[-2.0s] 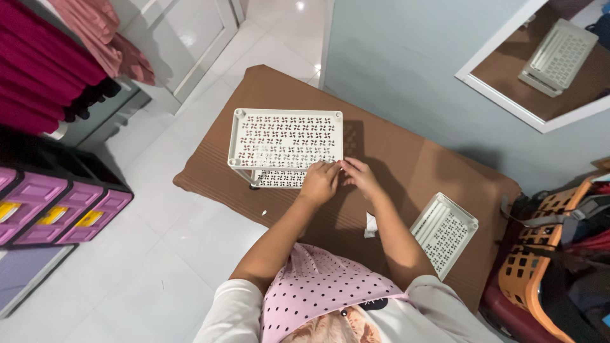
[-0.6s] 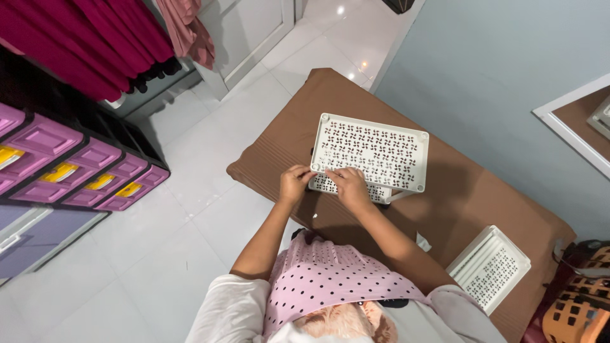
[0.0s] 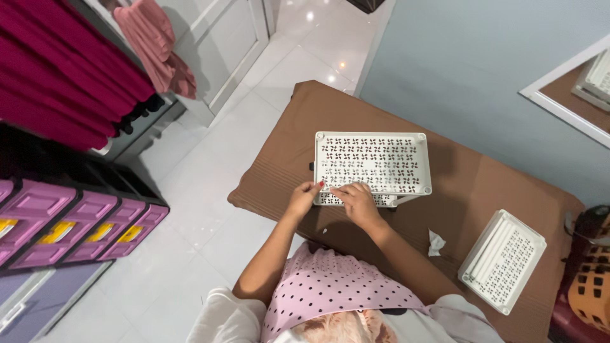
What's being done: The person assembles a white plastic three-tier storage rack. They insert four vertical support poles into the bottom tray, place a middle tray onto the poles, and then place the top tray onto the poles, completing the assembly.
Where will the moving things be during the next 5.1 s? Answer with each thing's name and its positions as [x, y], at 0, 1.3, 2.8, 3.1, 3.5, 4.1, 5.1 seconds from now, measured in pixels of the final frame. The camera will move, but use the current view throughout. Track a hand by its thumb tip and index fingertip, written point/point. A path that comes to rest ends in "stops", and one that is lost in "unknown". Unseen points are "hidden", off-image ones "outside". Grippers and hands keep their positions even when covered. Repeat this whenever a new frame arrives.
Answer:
white plastic tiered rack: [372, 166] [374, 159] [383, 161] [383, 161] [383, 161] [383, 161] [368, 153]
white plastic pole: hidden hidden [518, 252] [520, 252] [532, 250] [569, 237] [485, 129]
left hand: [320, 185]/[321, 189] [343, 152]/[325, 131] [433, 206]/[430, 185] [433, 213]/[435, 190] [441, 220]/[444, 200] [509, 255]/[505, 233] [391, 174]/[389, 163]
right hand: [346, 198]/[331, 191] [421, 129]/[443, 111] [500, 271]/[509, 274] [497, 269]/[506, 274] [500, 261]/[497, 263] [508, 240]/[511, 232] [468, 126]/[475, 123]

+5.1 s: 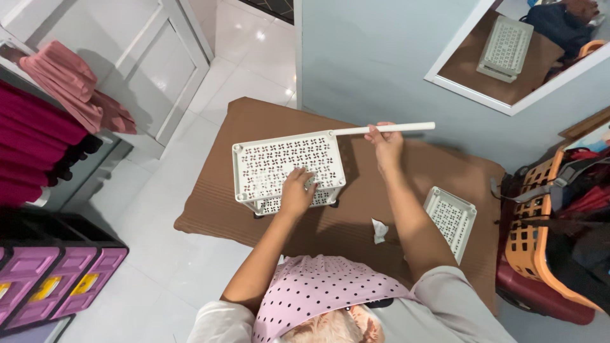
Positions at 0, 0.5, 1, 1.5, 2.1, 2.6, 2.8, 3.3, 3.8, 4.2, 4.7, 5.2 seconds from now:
white plastic pole: [383, 129] [354, 110] [339, 110] [348, 109] [331, 104] stops
white plastic pole: [440, 229] [440, 229] [440, 229] [440, 229] [440, 229] [433, 226] [437, 226] [411, 200] [326, 193] [282, 133] [248, 127] [213, 131]
left hand: [315, 185]/[312, 174] [316, 182]/[310, 163] [316, 183]/[311, 164] [322, 183]/[316, 162] [358, 207]/[361, 198] [360, 231]/[361, 223] [359, 232]/[359, 224] [384, 220]/[376, 199] [330, 203]/[325, 188] [224, 182]/[219, 175] [234, 182]/[231, 178] [238, 174]/[237, 170]
right hand: [373, 127]/[379, 124] [344, 119]/[351, 114] [332, 121]/[338, 116] [341, 133]/[347, 124] [423, 239]/[431, 238] [417, 241]/[419, 248] [415, 242]/[418, 249] [391, 218]/[398, 212] [321, 207]/[318, 197] [258, 149]/[263, 143] [239, 147]/[244, 139] [224, 152]/[229, 147]

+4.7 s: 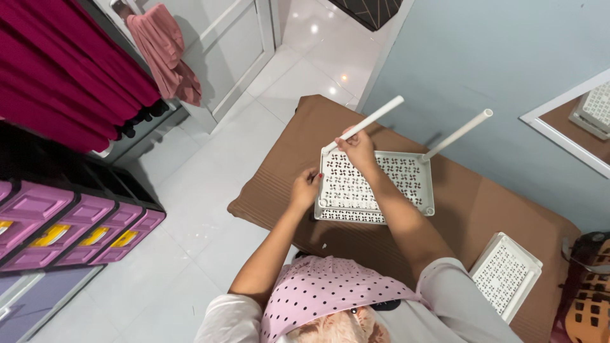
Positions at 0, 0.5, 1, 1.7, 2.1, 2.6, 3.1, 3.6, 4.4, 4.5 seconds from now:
white plastic tiered rack: [375, 184] [376, 184] [378, 182] [394, 178] stops
white plastic pole: [363, 124] [335, 121] [348, 109] stops
white plastic pole: hidden hidden hidden hidden [568, 303] [573, 299] [532, 282] [511, 229] [491, 237] [504, 238]
white perforated plastic tray: [504, 276] [504, 276] [504, 276] [504, 276] [504, 276] [504, 276] [511, 282] [521, 280] stops
left hand: [320, 175]/[315, 169] [324, 167]/[322, 162] [325, 164]/[324, 159] [423, 207]/[428, 200] [467, 247]/[471, 240] [465, 257]/[465, 248] [461, 258]/[459, 251] [516, 256]/[509, 236] [416, 221]/[421, 224] [427, 229]/[436, 234]
right hand: [337, 140]/[344, 133] [325, 142]/[330, 138] [342, 159]/[343, 149] [493, 245]/[494, 237] [516, 301]/[534, 296] [536, 314]/[545, 313] [501, 303]/[503, 307] [513, 284]/[507, 275] [532, 249]/[533, 237] [507, 244]/[507, 233]

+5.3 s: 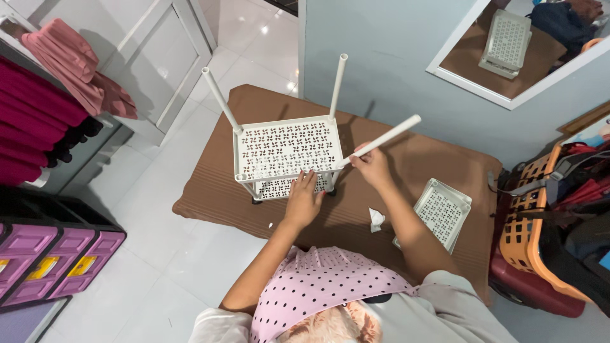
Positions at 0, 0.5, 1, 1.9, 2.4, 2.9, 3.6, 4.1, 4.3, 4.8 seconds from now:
white plastic pole: [379, 141] [348, 141] stops
white plastic pole: hidden hidden hidden [433, 207] [432, 206] [448, 191] [346, 188] [247, 220] [230, 221] [256, 192]
left hand: [322, 192]/[315, 175] [322, 193]/[315, 175] [329, 203]/[318, 182] [356, 228]/[339, 205] [352, 226]/[339, 211] [375, 215]/[371, 208] [288, 203]/[291, 197] [212, 202]/[217, 197] [224, 206]/[226, 201] [230, 212]/[228, 202]
right hand: [352, 157]/[357, 151] [337, 160]/[341, 152] [345, 173]/[348, 166] [408, 215]/[408, 227] [406, 217]/[406, 220] [415, 205]/[414, 199] [385, 180]/[385, 171] [276, 233]/[271, 225] [254, 236]/[251, 231] [248, 207]/[245, 201]

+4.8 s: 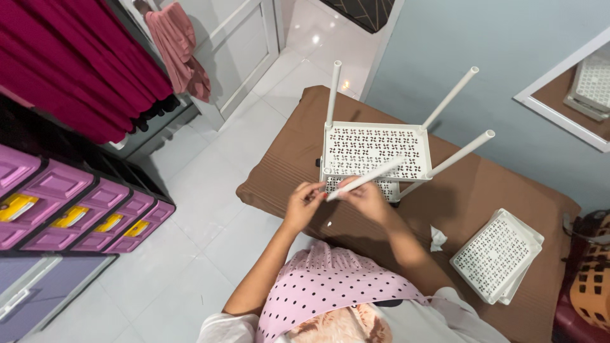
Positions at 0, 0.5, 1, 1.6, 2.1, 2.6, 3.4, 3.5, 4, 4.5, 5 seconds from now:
white plastic pole: [460, 154] [460, 154] [460, 154] [460, 154] [466, 153] [463, 149] [457, 145] [457, 145] [451, 146] [447, 146] [457, 152]
white plastic pole: [364, 179] [393, 168] [366, 152] [343, 150] [335, 140] [315, 137] [317, 142] [314, 143] [327, 139] [324, 145] [344, 148]
left hand: [323, 196]/[324, 186] [314, 194]/[314, 187] [312, 191]/[312, 184] [340, 168]/[337, 160] [338, 165]/[335, 156] [327, 164]/[325, 156] [325, 165]/[322, 158] [324, 163]/[322, 157] [326, 166]/[322, 158] [326, 166]/[321, 160] [329, 129]/[332, 140]
right hand: [342, 194]/[340, 188] [365, 175]/[368, 170] [343, 166]/[344, 162] [352, 167]/[354, 154] [454, 147]/[447, 154] [443, 146]/[444, 163] [437, 143]/[439, 159] [437, 143]/[439, 160] [430, 147]/[433, 161] [427, 146]/[428, 160] [442, 143]/[439, 159]

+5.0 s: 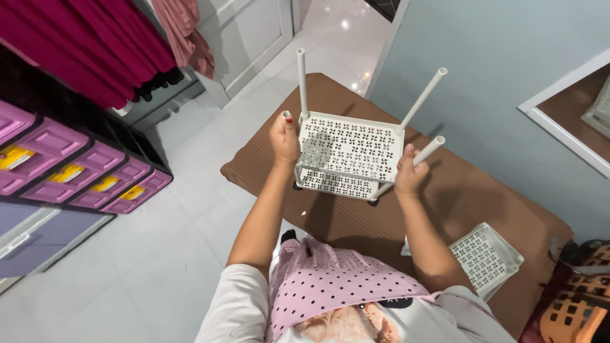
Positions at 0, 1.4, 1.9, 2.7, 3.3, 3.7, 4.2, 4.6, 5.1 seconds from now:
white plastic pole: [422, 156] [425, 168] [426, 160] [425, 154] [421, 175] [421, 176] [421, 174] [421, 174] [423, 169]
left hand: [289, 114]/[294, 126] [302, 120]/[304, 138] [296, 120]/[296, 130] [288, 125]/[295, 117] [322, 81]/[314, 96] [320, 90]/[311, 101] [317, 45]/[312, 68] [317, 50]/[308, 69] [322, 82]/[314, 94]
right hand: [410, 145]/[405, 162] [426, 151]/[414, 167] [422, 143]/[417, 159] [402, 150]/[399, 163] [402, 162]/[397, 177] stops

